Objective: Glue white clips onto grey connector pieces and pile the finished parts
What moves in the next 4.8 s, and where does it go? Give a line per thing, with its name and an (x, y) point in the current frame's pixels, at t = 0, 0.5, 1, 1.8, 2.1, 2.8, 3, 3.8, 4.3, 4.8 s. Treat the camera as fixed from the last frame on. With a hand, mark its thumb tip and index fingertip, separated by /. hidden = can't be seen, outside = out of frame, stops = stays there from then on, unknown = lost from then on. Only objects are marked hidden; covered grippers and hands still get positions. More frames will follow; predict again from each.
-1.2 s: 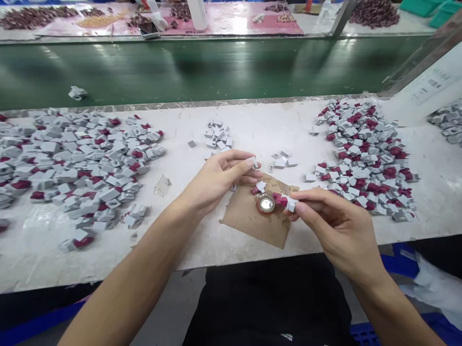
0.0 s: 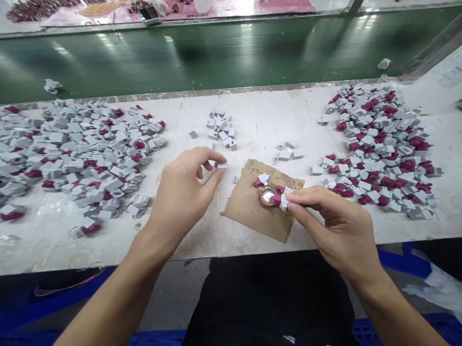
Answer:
grey and maroon connector piece: hidden hidden hidden hidden hidden (270, 57) (258, 62) (129, 3) stops
grey and maroon connector piece: (385, 64) (385, 64) (385, 64) (385, 64) (385, 64) (385, 64) outside (310, 169) (292, 194) (281, 199)
small white clip: (221, 165) (215, 183) (279, 157) (291, 149) (295, 131) hidden hidden hidden hidden hidden
small white clip: hidden hidden hidden hidden hidden hidden hidden (223, 127) (217, 168) (217, 174)
left hand: (224, 169)/(227, 167) (222, 186)/(220, 180) (295, 164)/(287, 159) (306, 159)/(304, 154) (310, 140)/(308, 134) (264, 81)/(265, 77) (256, 74)/(257, 72) (228, 128)/(225, 129) (218, 171)/(224, 167) (221, 175)/(221, 173)
right hand: (291, 205)/(286, 204) (289, 205)/(284, 204) (325, 157)/(320, 156) (312, 151)/(313, 153) (311, 128)/(316, 128) (321, 66)/(313, 56) (307, 69)/(300, 68) (316, 168)/(309, 153) (301, 195)/(298, 176) (290, 203)/(282, 195)

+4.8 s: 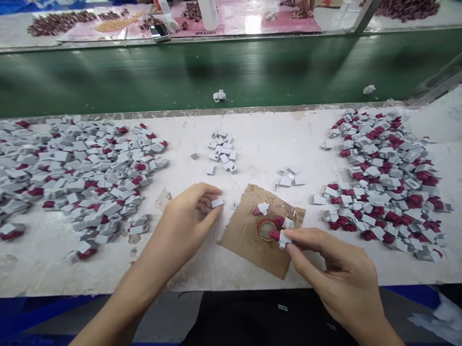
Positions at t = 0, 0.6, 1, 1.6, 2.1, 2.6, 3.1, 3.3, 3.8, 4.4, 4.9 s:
grey and maroon connector piece: (282, 237) (308, 219) (315, 203) (323, 154) (260, 77) (91, 91) stops
grey and maroon connector piece: (369, 89) (369, 89) (369, 89) (369, 89) (320, 86) (312, 103) (319, 177) (320, 190) (284, 239) (282, 239) (302, 235)
small white clip: (217, 202) (270, 198) (292, 196) (299, 157) hidden hidden hidden hidden hidden hidden hidden
small white clip: hidden hidden hidden hidden hidden hidden (228, 150) (230, 152) (228, 151) (220, 206) (225, 207)
left hand: (221, 203)/(221, 199) (281, 206)/(275, 198) (305, 200)/(298, 193) (308, 166)/(309, 164) (256, 96)/(256, 96) (234, 118)/(239, 116) (235, 148)/(234, 153) (234, 147)/(231, 153) (231, 157)/(234, 154) (220, 208)/(227, 207) (224, 211)/(228, 203)
right hand: (290, 244)/(283, 238) (310, 222)/(312, 210) (321, 204)/(322, 193) (311, 167)/(310, 160) (316, 86)/(318, 79) (314, 97)/(303, 104) (319, 177)/(305, 170) (323, 188)/(311, 182) (292, 241)/(282, 236) (290, 243)/(280, 242) (304, 229)/(302, 226)

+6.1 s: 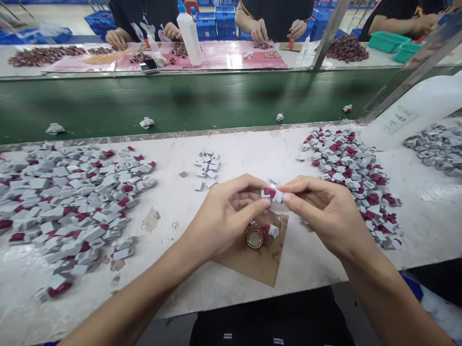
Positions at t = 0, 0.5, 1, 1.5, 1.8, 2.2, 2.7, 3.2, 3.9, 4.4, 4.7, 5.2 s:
grey and maroon connector piece: (273, 194) (243, 119) (66, 133) stops
grey and maroon connector piece: (280, 117) (268, 117) (277, 149) (281, 162) (289, 184) (283, 233) (262, 247) (259, 250) (263, 234) (249, 181) (235, 120) (224, 115)
grey and maroon connector piece: (347, 109) (347, 109) (347, 109) (347, 109) (347, 109) (347, 109) (347, 109) (347, 109) (347, 109) (347, 109) (259, 113) (271, 138)
small white clip: hidden hidden (212, 161) (212, 167) (214, 166) (208, 213) (202, 233) (217, 229) (262, 223) (252, 181) hidden hidden
left hand: (275, 200)/(277, 195) (245, 123)/(243, 122) (214, 162)/(219, 159) (211, 172)/(217, 163) (215, 170)/(218, 167) (209, 216)/(209, 213) (203, 234)/(205, 238) (220, 232)/(220, 229) (271, 231)/(272, 223) (262, 186)/(263, 182) (236, 127)/(236, 125) (222, 155)/(228, 150)
right hand: (280, 196)/(277, 193) (265, 118)/(259, 114) (279, 152)/(278, 151) (281, 167)/(275, 166) (285, 185)/(280, 181) (287, 234)/(276, 226) (281, 244)/(275, 236) (277, 246)/(272, 241) (279, 225)/(276, 217) (264, 186)/(258, 180) (260, 118)/(256, 106) (263, 136)/(263, 131)

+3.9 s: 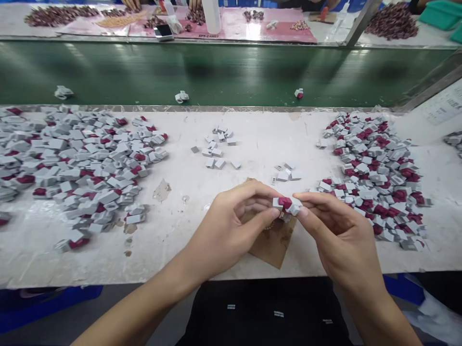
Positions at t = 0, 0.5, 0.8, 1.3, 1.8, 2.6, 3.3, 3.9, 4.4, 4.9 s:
grey and maroon connector piece: (290, 205) (280, 143) (254, 91) (244, 81) stops
grey and maroon connector piece: (299, 93) (299, 93) (280, 88) (290, 109) (323, 154) (282, 222) (308, 206) (300, 208) (275, 125) (242, 92)
grey and maroon connector piece: hidden hidden hidden hidden hidden (361, 89) (361, 89) (361, 89) (361, 89) (335, 92)
small white clip: (277, 202) (270, 157) hidden hidden hidden hidden hidden hidden hidden hidden
small white clip: hidden hidden hidden hidden (236, 152) (220, 205) (288, 202) (287, 204) hidden hidden
left hand: (286, 211)/(288, 203) (281, 164)/(282, 159) (252, 103)/(253, 100) (235, 133)/(242, 128) (241, 152)/(235, 151) (222, 208)/(225, 205) (297, 211)/(297, 199) (294, 214)/(301, 206) (274, 130)/(274, 123) (240, 94)/(238, 90)
right hand: (294, 207)/(293, 198) (283, 164)/(277, 157) (279, 96)/(276, 82) (284, 112)/(284, 107) (316, 160)/(311, 155) (285, 225)/(278, 218) (315, 200)/(310, 194) (305, 205)/(300, 195) (301, 130)/(300, 121) (325, 91)/(327, 92)

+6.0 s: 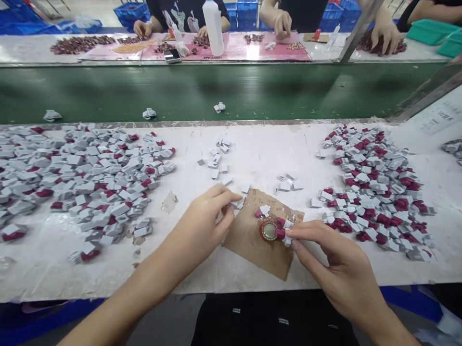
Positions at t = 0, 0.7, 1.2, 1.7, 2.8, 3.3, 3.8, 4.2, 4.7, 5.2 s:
grey and maroon connector piece: (284, 234) (290, 242) (329, 223) (317, 214) (122, 19) stops
grey and maroon connector piece: hidden hidden hidden hidden (325, 131) (324, 194) (321, 231) (295, 247) (288, 245) (305, 242)
small white clip: (238, 203) (233, 210) (293, 210) (298, 209) hidden hidden hidden hidden hidden hidden
small white clip: hidden hidden hidden hidden hidden (225, 180) (228, 201) (225, 201) (226, 204) (246, 207)
left hand: (231, 206)/(243, 200) (235, 215)/(241, 209) (307, 218)/(303, 209) (310, 217)/(310, 211) (244, 124)/(245, 116) (224, 184)/(226, 181) (228, 201)/(230, 204) (227, 190)/(222, 208) (225, 209)/(230, 200) (250, 212)/(248, 205)
right hand: (293, 242)/(284, 238) (293, 239)/(282, 238) (329, 215)/(325, 208) (313, 217)/(314, 210) (317, 144)/(313, 143) (316, 206)/(306, 203) (315, 222)/(306, 219) (295, 236)/(290, 227) (287, 238)/(280, 231) (295, 228)/(288, 223)

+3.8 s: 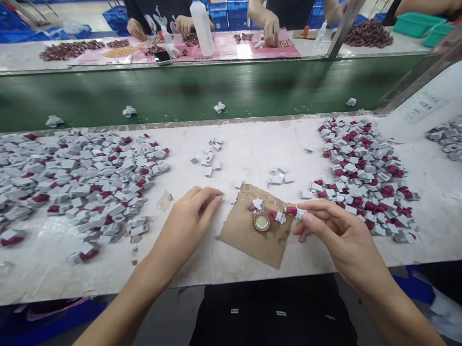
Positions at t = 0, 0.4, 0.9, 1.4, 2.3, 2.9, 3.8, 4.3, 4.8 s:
grey and maroon connector piece: (296, 212) (272, 227) (269, 228) (280, 222) (306, 163) (259, 119) (222, 86) stops
grey and maroon connector piece: (351, 102) (351, 102) (351, 102) (351, 102) (351, 102) (351, 102) (295, 139) (294, 203) (273, 221)
small white clip: (220, 197) (218, 196) (218, 200) (236, 200) (279, 179) hidden hidden hidden hidden
small white clip: hidden hidden hidden hidden hidden hidden (213, 139) (228, 189) (219, 197)
left hand: (220, 197)/(223, 200) (219, 186)/(215, 204) (218, 204)/(223, 196) (240, 205)/(238, 199) (287, 179)/(286, 179) (259, 127)/(260, 126) (216, 141)/(220, 142) (231, 192)/(234, 190) (220, 199)/(224, 196)
right hand: (301, 210)/(295, 209) (283, 225)/(278, 217) (277, 228)/(270, 222) (282, 217)/(277, 213) (293, 179)/(284, 175) (287, 129)/(282, 118) (295, 136)/(287, 143) (301, 202)/(288, 200) (278, 223)/(273, 221)

